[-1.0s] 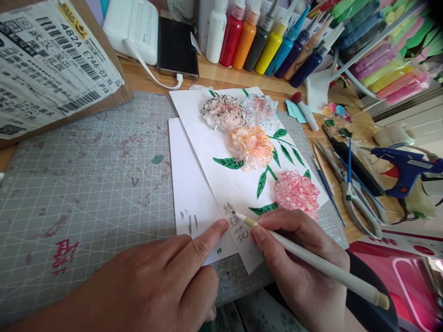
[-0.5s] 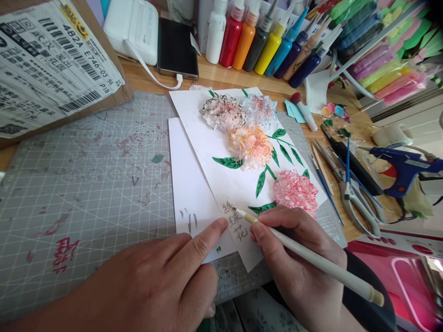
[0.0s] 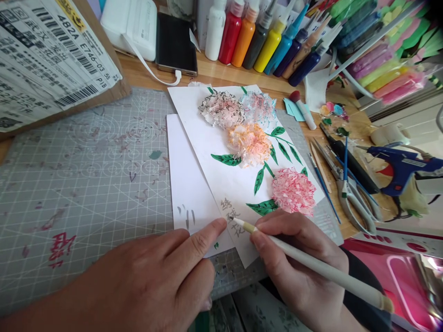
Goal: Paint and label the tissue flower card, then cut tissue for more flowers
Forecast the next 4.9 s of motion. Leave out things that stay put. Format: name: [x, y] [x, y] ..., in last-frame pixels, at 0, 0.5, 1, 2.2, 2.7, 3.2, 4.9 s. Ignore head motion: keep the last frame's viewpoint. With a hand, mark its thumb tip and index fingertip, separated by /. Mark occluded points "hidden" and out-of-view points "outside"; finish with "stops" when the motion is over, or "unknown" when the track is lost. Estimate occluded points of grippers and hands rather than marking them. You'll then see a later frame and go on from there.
white paint marker: [313, 263] [307, 260] [308, 259] [313, 258] [315, 256] [312, 254] [328, 274]
left hand: [194, 273]/[193, 288] [194, 277]/[196, 284] [194, 278]/[194, 288] [195, 277]/[194, 288] [197, 278]/[193, 289] [195, 279]/[192, 288] [198, 284]/[197, 288]
right hand: [258, 231]/[260, 236] [257, 230]/[258, 236] [257, 230]/[260, 238] [260, 229]/[265, 239] [262, 225]/[265, 233] [261, 226]/[264, 231] [270, 237]/[273, 242]

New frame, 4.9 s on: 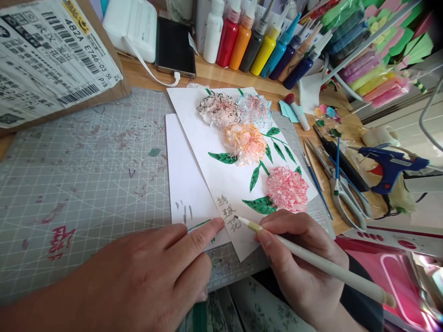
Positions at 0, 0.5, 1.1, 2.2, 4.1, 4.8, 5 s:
white paint marker: [316, 261] [306, 264] [309, 258] [315, 270] hidden hidden hidden
left hand: [195, 275]/[194, 280] [195, 281]/[202, 271] [195, 277]/[202, 274] [197, 279]/[200, 280] outside/[201, 320] unknown
right hand: [264, 230]/[266, 234] [257, 235]/[261, 245] [258, 232]/[262, 242] [260, 244]/[263, 250] [374, 313]/[418, 331] unknown

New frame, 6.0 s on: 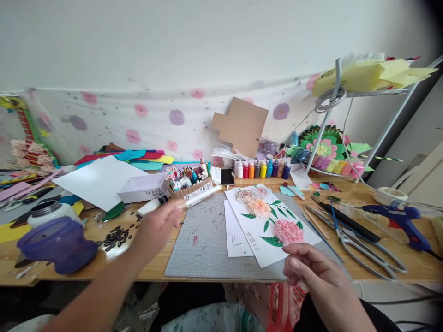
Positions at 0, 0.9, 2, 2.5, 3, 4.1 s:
tissue flower card: [270, 221] [270, 221] [270, 221] [263, 210] [250, 198] [234, 204]
left hand: [183, 208]/[186, 206] [189, 171]/[187, 171] [239, 205]/[234, 200] [241, 188]/[242, 188] [227, 179]/[229, 170] [203, 181]/[205, 171]
right hand: [289, 260]/[284, 252] [303, 211]/[302, 215] unknown

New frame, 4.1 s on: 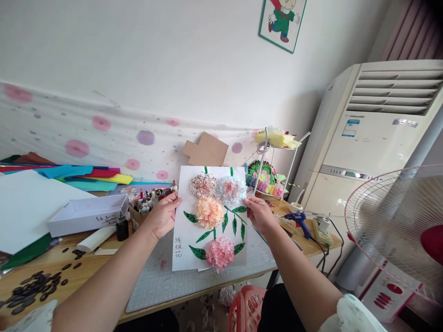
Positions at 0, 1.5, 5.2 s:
tissue flower card: [210, 218] [218, 170] [226, 246]
cardboard box of pens: [144, 208] [144, 208] [160, 181]
left hand: [186, 201]/[187, 192] [200, 229]/[202, 230] [159, 177]/[151, 180]
right hand: [242, 198]/[241, 203] [238, 164]/[238, 164] [240, 225]/[243, 228]

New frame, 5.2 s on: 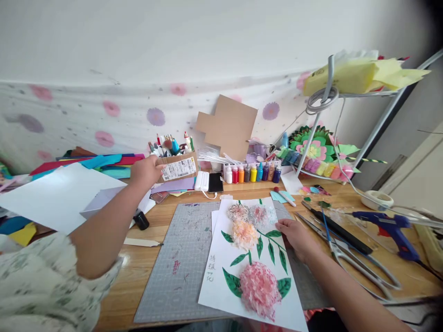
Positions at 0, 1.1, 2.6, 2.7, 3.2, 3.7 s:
tissue flower card: [251, 254] [252, 254] [185, 207] stops
shallow white box: [100, 203] [100, 203] [100, 203] [100, 203] [100, 203] [120, 203]
left hand: [164, 164]/[158, 168] [174, 161]/[171, 158] [205, 253]/[208, 255] [208, 256]/[211, 259] [152, 247]/[154, 250] [114, 210]/[118, 204]
right hand: [271, 225]/[276, 230] [272, 224]/[277, 227] [213, 190]/[215, 190] [223, 192]/[226, 194] [309, 259]/[311, 268] [316, 264]/[313, 272]

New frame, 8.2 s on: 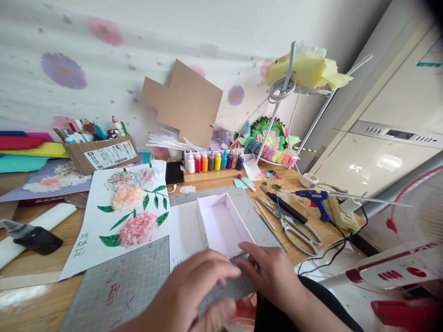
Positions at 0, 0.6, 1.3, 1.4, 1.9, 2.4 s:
shallow white box: [225, 226] [229, 242] [227, 256] [226, 259] [224, 260] [221, 257]
left hand: [225, 305]/[237, 279] [184, 243]/[190, 227] [201, 252]/[200, 222] [199, 251]/[200, 223] [194, 249]/[199, 228] [192, 242]/[196, 225]
right hand: [244, 257]/[242, 248] [243, 218]/[249, 226] [206, 233]/[209, 229] [207, 233]/[210, 229] [216, 233]/[214, 228] [278, 285]/[260, 302]

